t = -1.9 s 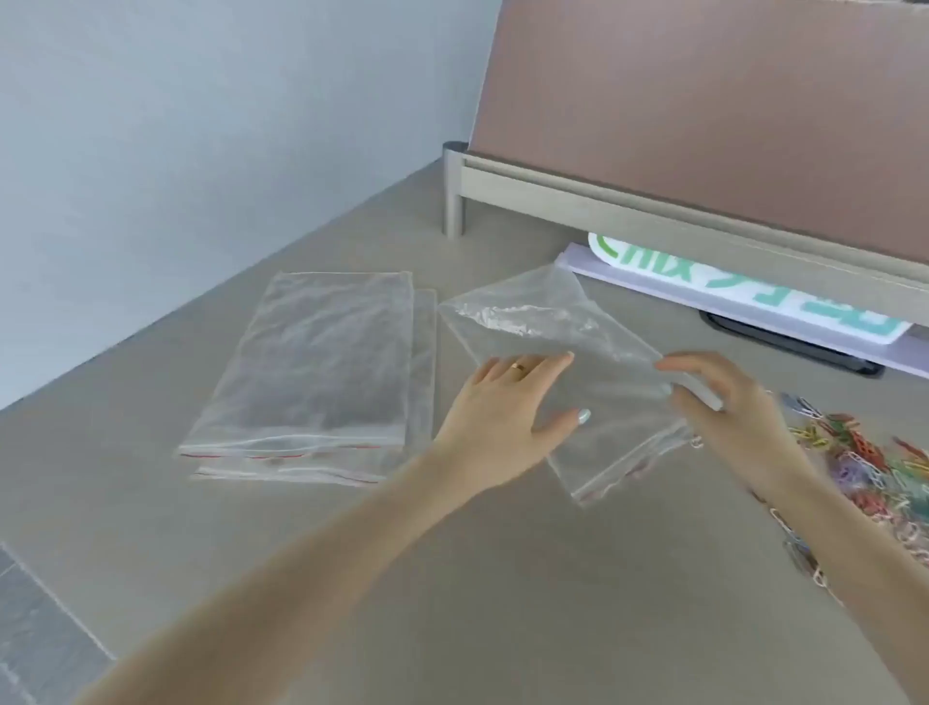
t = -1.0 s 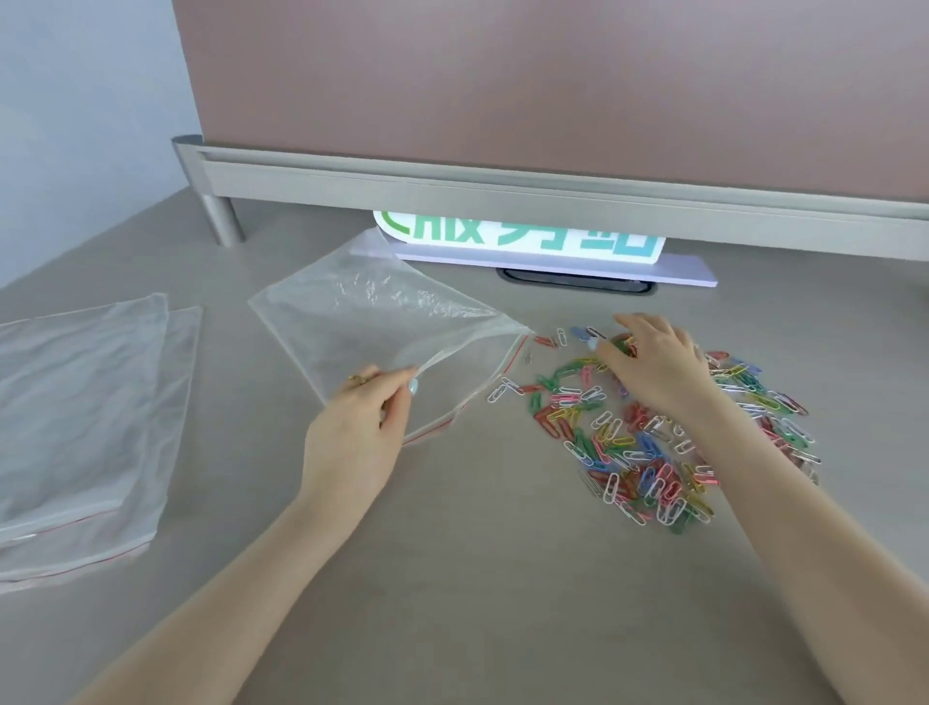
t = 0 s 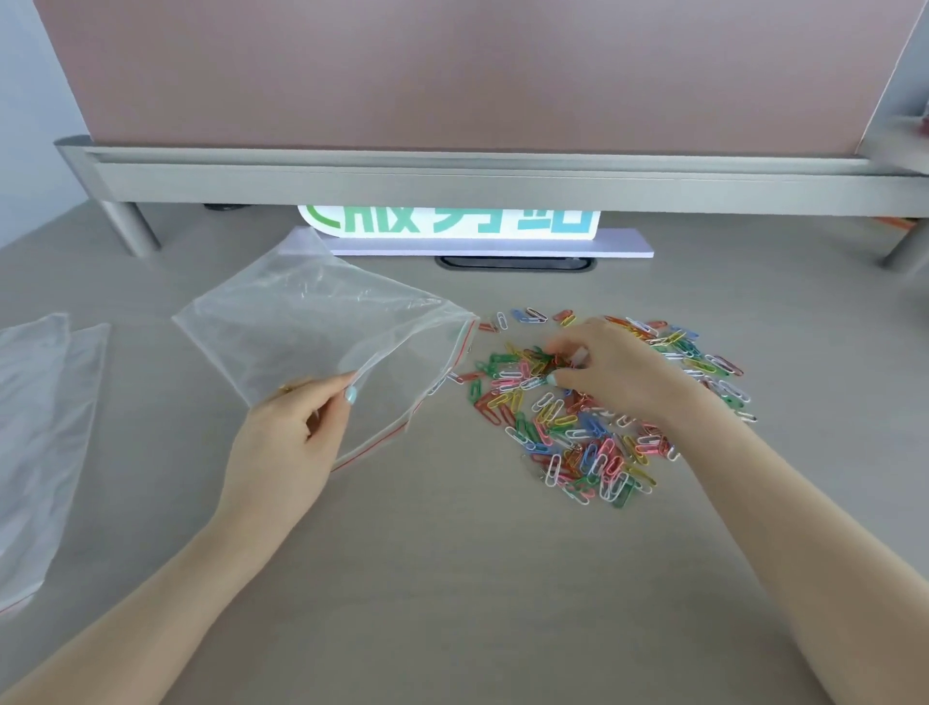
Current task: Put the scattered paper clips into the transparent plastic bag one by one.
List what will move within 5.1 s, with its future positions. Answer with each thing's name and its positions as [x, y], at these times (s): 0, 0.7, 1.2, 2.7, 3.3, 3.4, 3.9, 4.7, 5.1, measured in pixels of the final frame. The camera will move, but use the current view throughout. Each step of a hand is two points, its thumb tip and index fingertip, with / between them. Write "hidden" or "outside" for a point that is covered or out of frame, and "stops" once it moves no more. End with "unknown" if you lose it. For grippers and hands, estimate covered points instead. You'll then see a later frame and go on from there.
transparent zip bag: [331, 343] [328, 346] [375, 333] [344, 322] [341, 338] [342, 341] [355, 340] stops
bunch of colored paper clips: hidden hidden hidden hidden hidden hidden [617, 423] [602, 406] [597, 408]
left hand: [340, 394]/[360, 374] [334, 393]/[352, 370] [378, 372]/[398, 345] [372, 364]/[392, 321] [377, 369]/[394, 318] [381, 368]/[396, 320] [384, 377]/[407, 328] stops
right hand: [549, 372]/[541, 350] [556, 376]/[537, 368] [574, 367]/[557, 363] [397, 352]/[397, 369] [465, 381]/[448, 381] [526, 416]/[507, 392] [597, 468]/[566, 385] [595, 413]/[576, 402] [592, 417]/[578, 414]

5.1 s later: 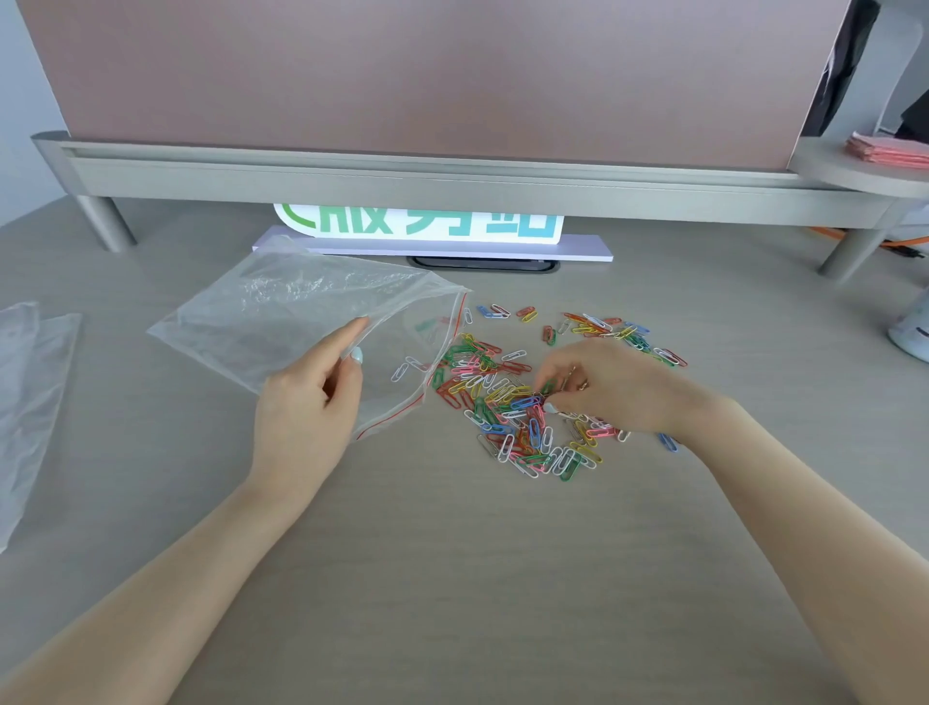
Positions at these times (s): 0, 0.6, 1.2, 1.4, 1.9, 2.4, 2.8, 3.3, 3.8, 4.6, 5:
transparent zip bag: [321, 326] [315, 323] [305, 314] [302, 312] [302, 317] [307, 315] [313, 318] [313, 319] [310, 319] [296, 313] [293, 308]
bunch of colored paper clips: [549, 391] [545, 366] [362, 339] hidden hidden hidden hidden hidden hidden hidden hidden
bunch of colored paper clips: hidden hidden hidden hidden hidden [462, 353] [474, 367] [479, 369] [482, 368] [361, 338] [333, 380]
left hand: [345, 359]/[369, 313] [344, 354]/[365, 311] [337, 341]/[349, 298] [334, 336]/[347, 295] [323, 332]/[334, 286] [312, 340]/[327, 290] [319, 341]/[334, 293] [323, 343]/[339, 296] [326, 346]/[343, 297] [325, 340]/[343, 296] [309, 333]/[324, 291]
right hand: [546, 400]/[533, 398] [536, 376]/[528, 377] [358, 350]/[358, 356] [356, 351]/[355, 369] [371, 347]/[377, 364] [441, 364]/[454, 325] [457, 386]/[468, 371] [487, 371]/[473, 368] [492, 367]/[478, 372] [375, 350]/[375, 362] [348, 367]/[344, 365]

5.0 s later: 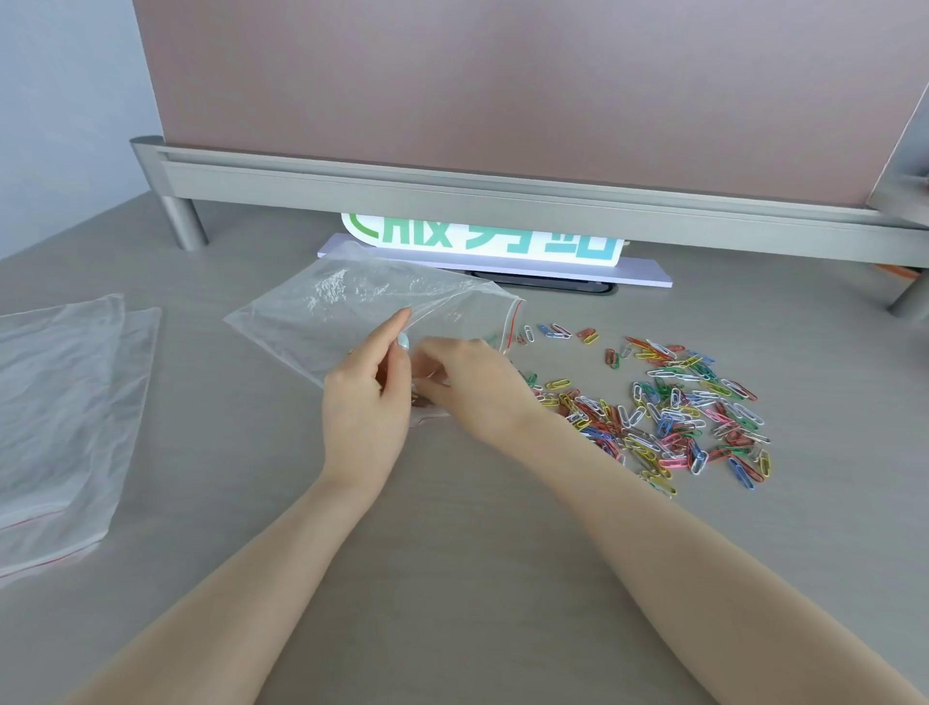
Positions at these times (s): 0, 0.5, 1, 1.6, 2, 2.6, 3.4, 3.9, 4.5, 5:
transparent zip bag: [377, 318] [377, 323] [372, 313] [378, 322] [382, 326] [380, 327] [372, 320] [374, 322] [389, 324] [395, 326]
bunch of colored paper clips: hidden hidden hidden [547, 399] [551, 404] [560, 399] [420, 330] [418, 378] [418, 378] hidden
left hand: [391, 344]/[406, 303] [387, 345]/[405, 302] [361, 333]/[377, 289] [392, 343]/[411, 304] [405, 348]/[423, 310] [413, 352]/[428, 312] [399, 350]/[414, 304] [391, 347]/[411, 305] [382, 341]/[407, 298] [429, 358]/[430, 315]
right hand: [419, 379]/[413, 376] [522, 323]/[521, 341] [477, 345]/[463, 354] [521, 412]/[506, 398] [531, 416]/[514, 393] [554, 401]/[534, 399] [422, 342]/[432, 342] [479, 357]/[504, 375] [497, 424]/[468, 409] [555, 431]/[541, 417]

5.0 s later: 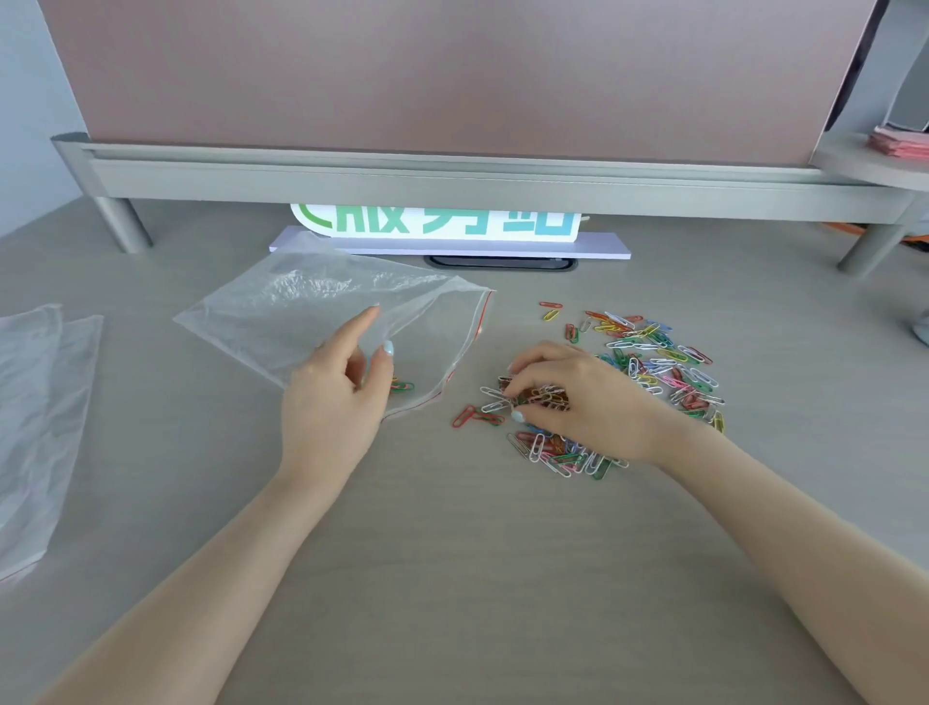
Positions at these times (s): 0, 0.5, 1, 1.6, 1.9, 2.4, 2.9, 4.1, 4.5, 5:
bunch of colored paper clips: [540, 397] [550, 399] [550, 394] [566, 358] [541, 334] hidden hidden hidden hidden hidden
bunch of colored paper clips: hidden hidden hidden hidden hidden hidden hidden [576, 413] [568, 413] [567, 388]
left hand: [381, 346]/[379, 302] [369, 363]/[388, 317] [363, 350]/[386, 303] [366, 351]/[386, 302] [369, 352]/[391, 307] [365, 351]/[384, 302] [369, 353]/[391, 305] [379, 356]/[405, 314] stops
right hand: [515, 409]/[501, 397] [525, 423]/[513, 373] [537, 406]/[525, 396] [557, 363]/[545, 363] [534, 334]/[526, 335] [398, 329]/[403, 336] [400, 331]/[402, 353] [573, 421]/[555, 414] [572, 412]/[557, 413] [569, 386]/[558, 389]

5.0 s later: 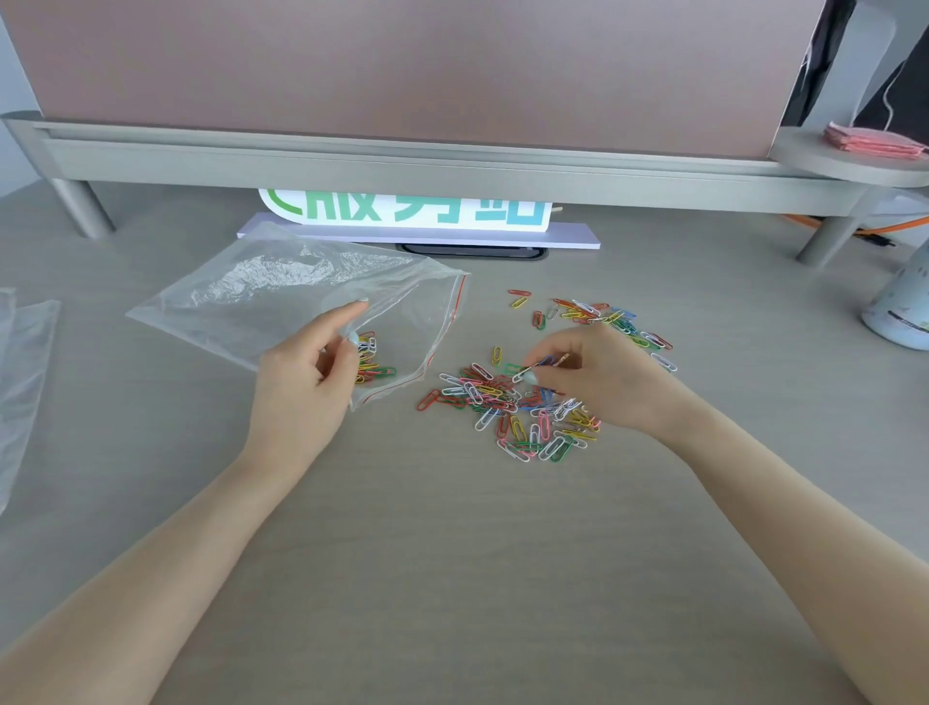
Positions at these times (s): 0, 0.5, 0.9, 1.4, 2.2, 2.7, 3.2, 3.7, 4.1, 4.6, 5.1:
transparent zip bag: [311, 302] [305, 295] [300, 291] [296, 291] [320, 299] [324, 302] [321, 302] [318, 301] [307, 299] stops
bunch of colored paper clips: [528, 371] [418, 322] [364, 305] hidden hidden hidden hidden hidden hidden hidden hidden
bunch of colored paper clips: hidden hidden hidden hidden [493, 389] [489, 389] [485, 387] [487, 370] [434, 334] [369, 322] hidden
left hand: [345, 342]/[370, 297] [332, 331]/[350, 283] [320, 319]/[337, 279] [326, 322]/[343, 279] [336, 327]/[356, 285] [336, 330]/[359, 287] [336, 331]/[359, 288] [341, 326]/[359, 287] stops
right hand: [530, 369]/[519, 372] [428, 319]/[419, 326] [359, 315]/[357, 324] [378, 312]/[363, 311] [477, 414]/[456, 375] [486, 395]/[467, 393] [490, 390]/[470, 392] [503, 369]/[477, 370] [444, 335]/[427, 327] [360, 322]/[371, 344] [436, 330]/[411, 334]

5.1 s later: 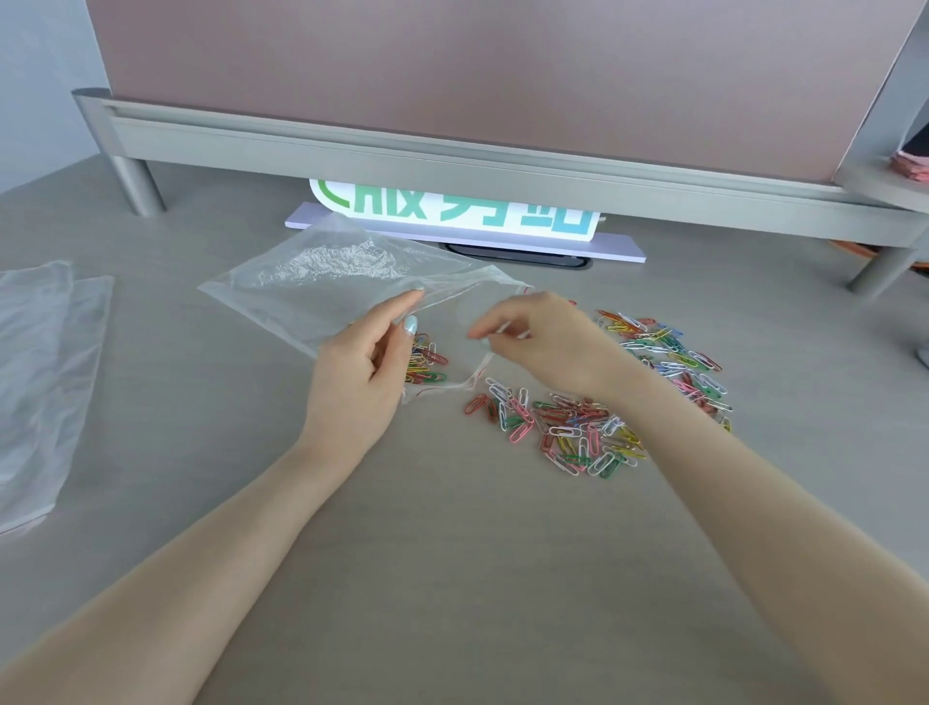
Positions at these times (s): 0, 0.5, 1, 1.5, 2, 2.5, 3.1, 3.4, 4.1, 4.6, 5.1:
transparent zip bag: [367, 294] [385, 300] [388, 303] [387, 303] [386, 303] [381, 298] [367, 291] [365, 293] [382, 303] stops
bunch of colored paper clips: hidden [621, 409] [609, 411] [594, 408] [589, 406] [552, 365] [433, 314] hidden hidden hidden hidden
right hand: [490, 334]/[464, 336] [601, 453]/[569, 376] [594, 429]/[573, 408] [587, 415]/[580, 412] [590, 411]/[575, 414] [558, 369]/[544, 368] [421, 326]/[418, 331] [448, 324]/[433, 336] [555, 465]/[534, 372] [560, 415]/[544, 405] [564, 412]/[547, 410]

